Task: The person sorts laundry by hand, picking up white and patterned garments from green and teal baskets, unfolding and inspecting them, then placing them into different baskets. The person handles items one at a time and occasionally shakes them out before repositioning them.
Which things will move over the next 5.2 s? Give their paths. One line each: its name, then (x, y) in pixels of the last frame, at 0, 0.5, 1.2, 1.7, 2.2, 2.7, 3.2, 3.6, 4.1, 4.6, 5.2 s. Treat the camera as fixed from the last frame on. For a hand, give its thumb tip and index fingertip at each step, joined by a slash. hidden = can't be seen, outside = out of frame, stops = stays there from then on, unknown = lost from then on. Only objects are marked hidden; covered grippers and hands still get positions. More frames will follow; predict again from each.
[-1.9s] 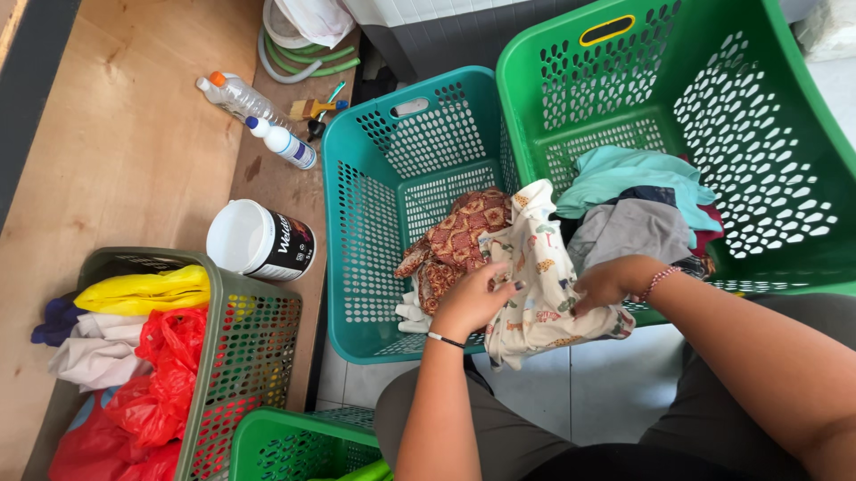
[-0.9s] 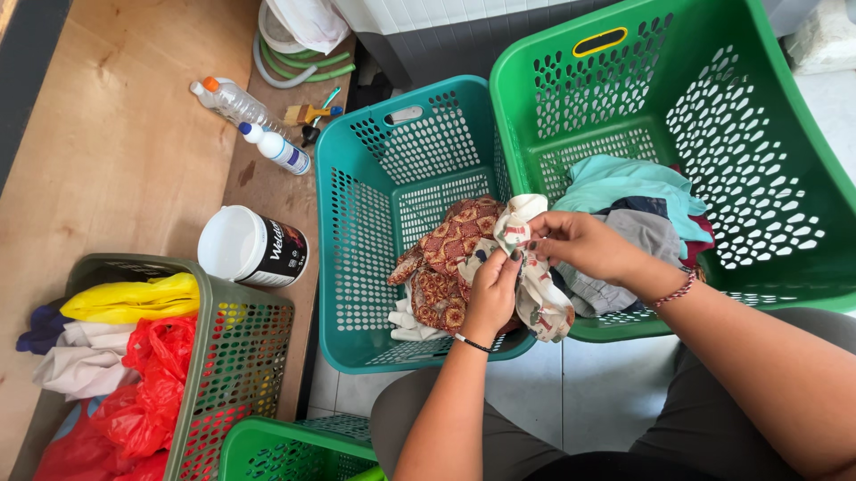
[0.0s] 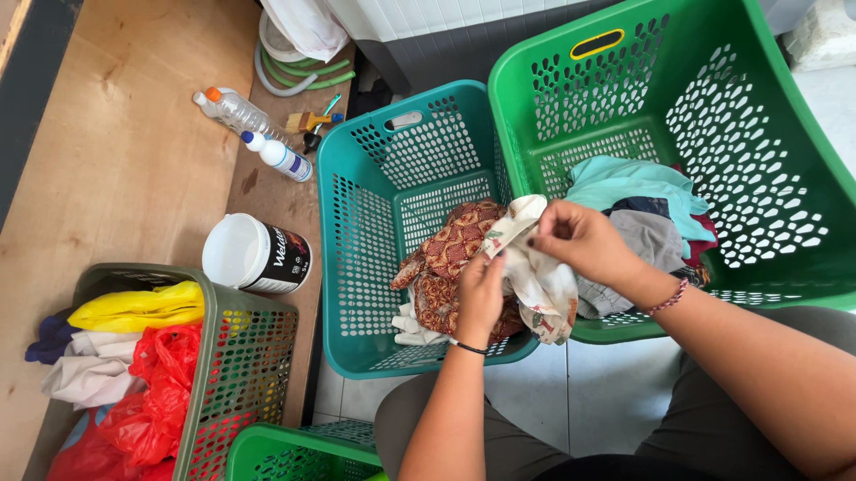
cream printed garment: (534, 271) (530, 281) (532, 277) (533, 282) (525, 279) (529, 274) (515, 273) (530, 277) (525, 279) (521, 286) (529, 282)
left hand: (501, 256)/(509, 250) (475, 246)/(480, 244) (491, 254)/(496, 246) (513, 277)/(500, 263) (485, 254)/(488, 237) (487, 255)/(491, 240) (482, 250)/(486, 241) (512, 273)/(494, 260) (468, 251)/(473, 246) (483, 250)/(490, 252) (515, 271)/(499, 242)
right hand: (536, 240)/(543, 236) (541, 241)/(538, 219) (534, 237)/(532, 237) (541, 241)/(527, 236) (535, 252)/(531, 240) (534, 235)/(523, 225) (522, 267)/(520, 265) (539, 235)/(533, 241) (539, 222)/(537, 237) (520, 283)/(506, 269) (524, 260)/(532, 244)

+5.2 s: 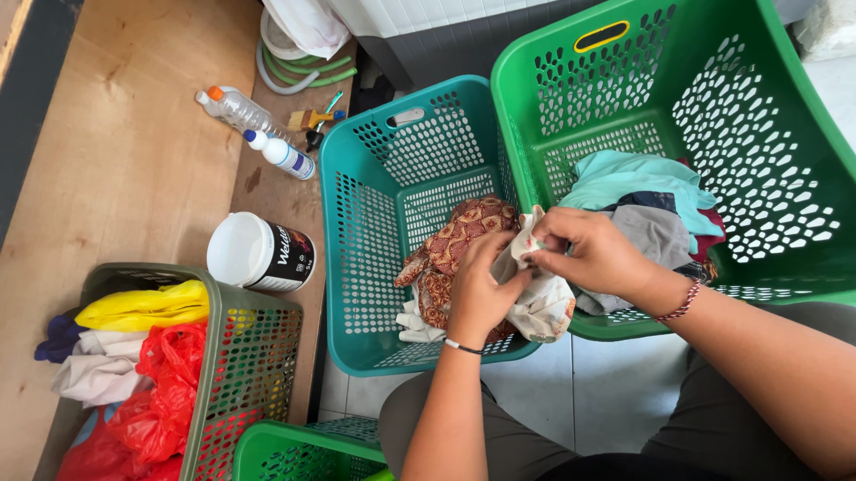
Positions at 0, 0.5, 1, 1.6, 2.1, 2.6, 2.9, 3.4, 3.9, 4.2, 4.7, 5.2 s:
cream printed garment: (536, 281) (520, 277) (508, 264) (563, 270) (564, 265) (533, 272) (538, 255) (516, 269) (519, 268) (517, 267) (524, 254) (497, 268)
left hand: (523, 269)/(507, 240) (477, 242)/(486, 239) (419, 238)/(433, 246) (540, 278)/(532, 259) (543, 279)/(535, 246) (509, 257)/(501, 254) (491, 263)/(486, 264) (483, 250)/(493, 253) (510, 267)/(507, 238) (492, 255)/(501, 238) (461, 246)/(447, 236) (457, 266)/(448, 252)
right hand: (532, 258)/(540, 243) (539, 280)/(549, 256) (551, 221)/(542, 228) (560, 210)/(546, 211) (566, 205)/(542, 206) (551, 245)/(537, 218) (584, 191)/(567, 185) (536, 267)/(521, 261) (533, 297)/(536, 270) (526, 292)/(517, 279) (585, 202)/(574, 204) (529, 286)/(523, 263)

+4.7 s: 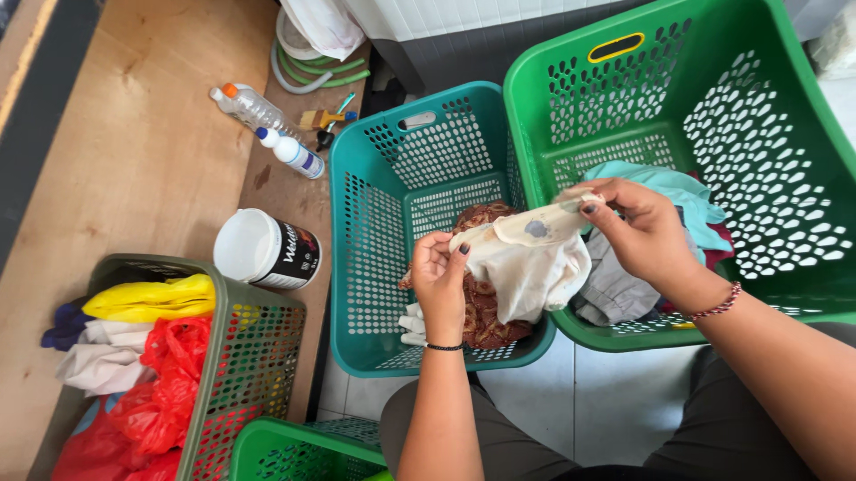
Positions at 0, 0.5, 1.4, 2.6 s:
cream printed garment: (528, 258) (500, 272) (561, 239) (549, 249)
left hand: (465, 249)/(452, 239) (461, 268)/(452, 254) (498, 264)/(501, 248) (477, 255)/(470, 233)
right hand: (590, 208)/(579, 210) (532, 291)/(526, 268) (626, 188)/(619, 158) (657, 192)/(664, 191)

